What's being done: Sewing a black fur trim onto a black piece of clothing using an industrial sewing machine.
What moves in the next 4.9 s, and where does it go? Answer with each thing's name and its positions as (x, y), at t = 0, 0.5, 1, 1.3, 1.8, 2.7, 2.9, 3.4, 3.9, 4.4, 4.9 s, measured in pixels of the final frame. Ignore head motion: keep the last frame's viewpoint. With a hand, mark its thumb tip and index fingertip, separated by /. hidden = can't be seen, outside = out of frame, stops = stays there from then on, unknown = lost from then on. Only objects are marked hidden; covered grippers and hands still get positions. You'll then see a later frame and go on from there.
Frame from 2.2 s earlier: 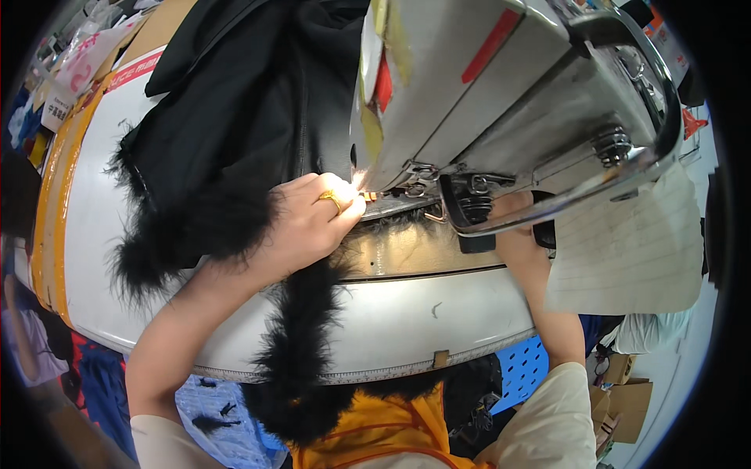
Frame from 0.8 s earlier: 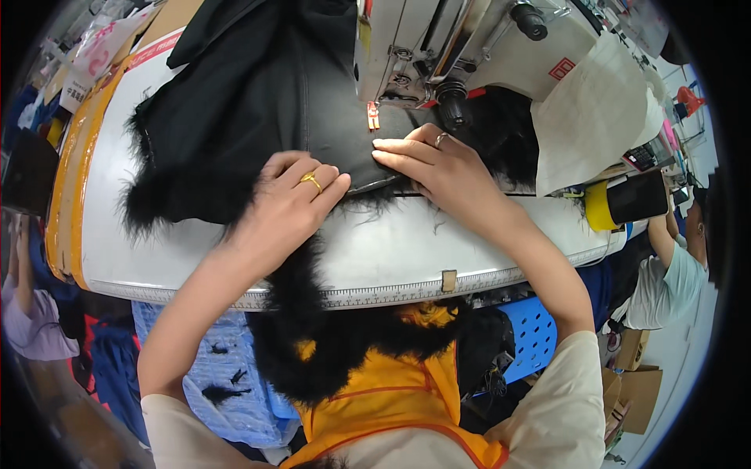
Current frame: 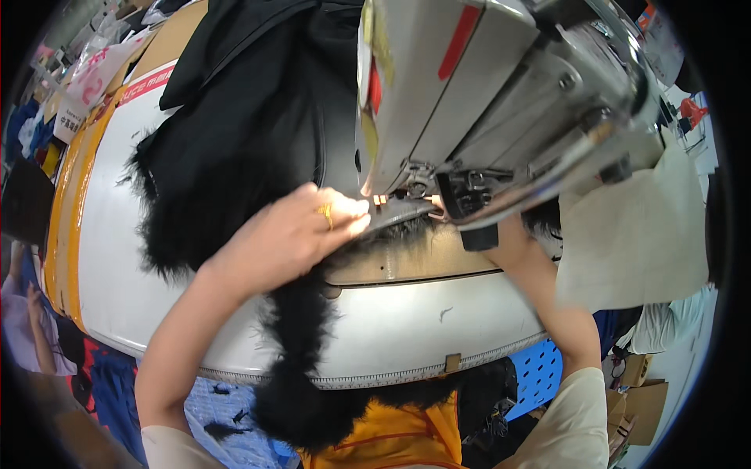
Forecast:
black garment: (270, 129) (274, 123) (272, 129) (275, 109) (272, 127) (270, 111) (274, 113) (269, 116) (264, 113) (275, 145) (263, 141)
black fur trim strip: (297, 340) (298, 330) (304, 344) (293, 338) (298, 349) (325, 333) (328, 337) (332, 337) (334, 342) (331, 364) (340, 368)
left hand: (332, 246)/(361, 223) (335, 221)/(370, 201) (334, 233)/(350, 212) (334, 221)/(364, 211) (318, 234)/(347, 226) (309, 225)/(347, 204) (314, 241)/(355, 216) (338, 218)/(368, 204) (323, 208)/(357, 192) (311, 272)/(346, 248) (306, 247)/(322, 209)
right hand: (443, 216)/(448, 218) (460, 201)/(455, 200) (458, 201)/(461, 203) (473, 201)/(465, 188) (426, 228)/(400, 207) (441, 205)/(438, 203) (440, 208)/(442, 208) (445, 202)/(447, 199) (435, 197)/(429, 176) (491, 270)/(491, 224) (435, 231)/(423, 195)

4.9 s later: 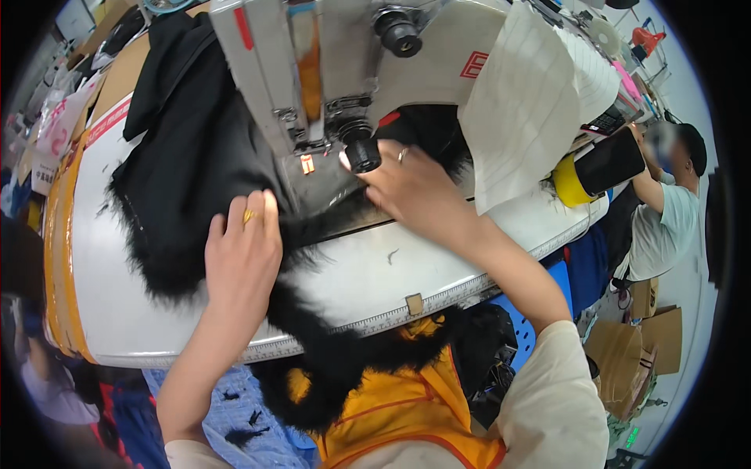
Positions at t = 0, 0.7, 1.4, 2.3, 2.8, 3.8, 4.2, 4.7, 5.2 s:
black garment: (205, 147) (213, 154) (207, 160) (217, 136) (219, 113) (217, 115) (227, 163) (218, 126) (218, 156)
black fur trim strip: (315, 334) (283, 340) (285, 334) (284, 332) (283, 303) (286, 304) (313, 374) (289, 330) (281, 347)
left hand: (261, 229)/(266, 191) (286, 234)/(296, 219) (288, 213)/(300, 191) (282, 245)/(304, 220) (286, 202)/(299, 185) (271, 195)/(284, 174) (295, 307)/(283, 254) (208, 189)/(202, 194) (250, 262)/(251, 223)
right hand: (375, 189)/(353, 158) (370, 197)/(327, 186) (385, 184)/(336, 175) (382, 181)/(340, 177) (407, 175)/(403, 178) (398, 154)/(393, 153) (374, 218)/(325, 207) (366, 220)/(320, 205) (376, 215)/(324, 199)

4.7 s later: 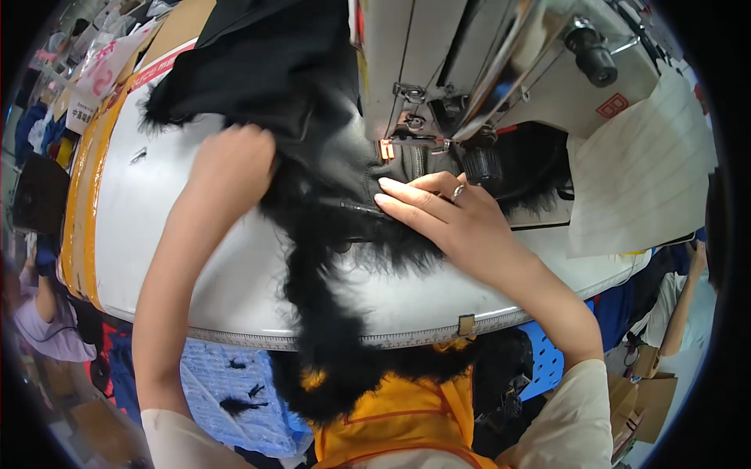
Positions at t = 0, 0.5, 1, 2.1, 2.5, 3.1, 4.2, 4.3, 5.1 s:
black garment: (287, 88) (284, 121) (278, 115) (276, 96) (281, 64) (281, 75) (290, 30) (284, 33) (304, 67)
black fur trim strip: (323, 322) (315, 345) (328, 344) (323, 317) (338, 297) (338, 303) (259, 314) (258, 312) (266, 315)
left hand: (263, 155)/(255, 158) (299, 246)/(310, 204) (360, 234)/(370, 218) (335, 216)/(357, 195) (362, 184)/(383, 170) (354, 184)/(377, 166) (303, 184)/(340, 168) (295, 186)/(331, 172) (340, 209)/(370, 193)
right hand: (431, 224)/(388, 199) (443, 222)/(395, 194) (436, 214)/(399, 193) (449, 172)/(452, 175) (470, 126)/(478, 124) (469, 162)/(467, 150) (436, 246)/(415, 187) (436, 246)/(416, 185) (462, 205)/(419, 171)

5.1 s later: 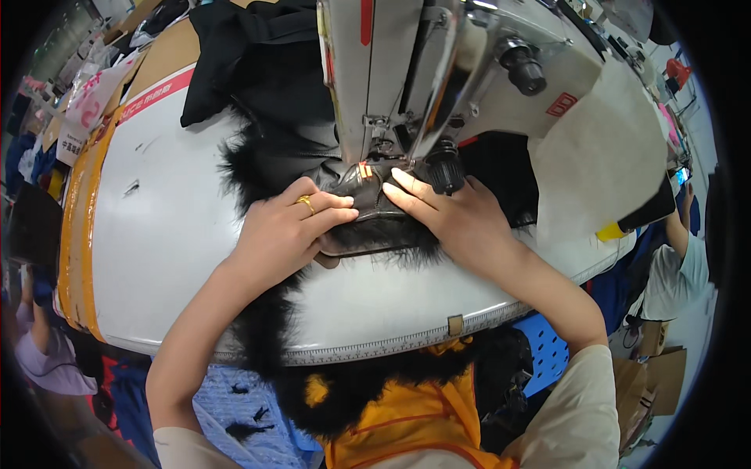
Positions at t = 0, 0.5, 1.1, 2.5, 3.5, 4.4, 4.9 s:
black garment: (282, 100) (281, 92) (283, 89) (282, 109) (287, 85) (270, 88) (285, 80)
black fur trim strip: (264, 334) (268, 319) (274, 319) (278, 334) (307, 315) (293, 328) (287, 318)
left hand: (325, 230)/(351, 212) (333, 203)/(353, 189) (334, 206)/(351, 192) (329, 230)/(349, 209) (317, 217)/(349, 194) (329, 227)/(350, 205) (340, 212)/(359, 190)
right hand: (439, 215)/(396, 188) (432, 197)/(441, 190) (442, 191)/(443, 192) (441, 201)/(398, 175) (445, 182)/(451, 183) (452, 171)/(446, 162) (449, 158)/(449, 133)

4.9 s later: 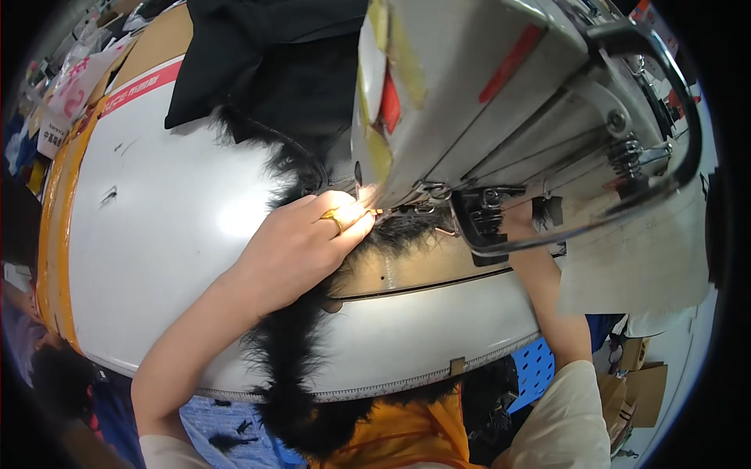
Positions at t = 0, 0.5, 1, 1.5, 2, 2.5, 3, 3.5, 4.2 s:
black garment: (287, 82) (281, 83) (289, 84) (288, 89) (284, 95) (289, 93) (287, 83) (278, 100) (276, 107)
black fur trim strip: (284, 358) (281, 357) (273, 362) (270, 367) (277, 364) (285, 354) (288, 358) (279, 372) (289, 367)
left hand: (344, 243)/(367, 220) (342, 235)/(361, 219) (317, 238)/(357, 216) (328, 252)/(360, 223) (330, 254)/(353, 238) (347, 230)/(366, 216) (345, 224)/(365, 215) (325, 244)/(347, 235) (317, 286)/(354, 253)
right hand: (458, 183)/(460, 156) (447, 184)/(453, 171) (481, 219)/(453, 192) (454, 229)/(405, 211) (432, 224)/(403, 210) (461, 206)/(457, 203) (450, 189)/(449, 189) (461, 245)/(415, 221) (430, 250)/(397, 246)

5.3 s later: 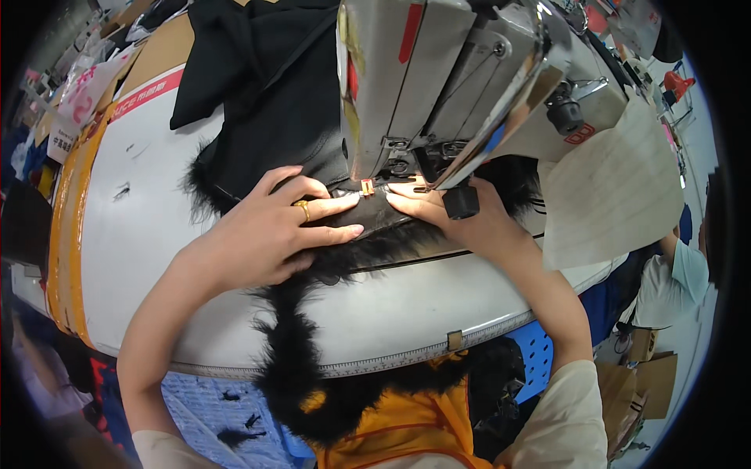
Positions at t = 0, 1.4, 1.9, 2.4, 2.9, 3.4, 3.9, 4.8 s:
black garment: (276, 106) (277, 98) (279, 100) (272, 102) (278, 95) stops
black fur trim strip: (290, 346) (295, 338) (285, 342) (283, 336) (278, 330) (292, 321) (295, 326) (278, 326)
left hand: (308, 259)/(347, 233) (330, 217)/(355, 202) (318, 219)/(345, 200) (315, 226)/(343, 210) (309, 234)/(342, 217) (325, 215)/(350, 199) (330, 208)/(353, 193) (311, 203)/(337, 192)
right hand: (422, 209)/(403, 197) (452, 185)/(444, 184) (457, 196)/(424, 183) (439, 220)/(401, 202) (437, 213)/(444, 215) (456, 188)/(451, 163) (462, 183)/(450, 183) (418, 207)/(386, 186)

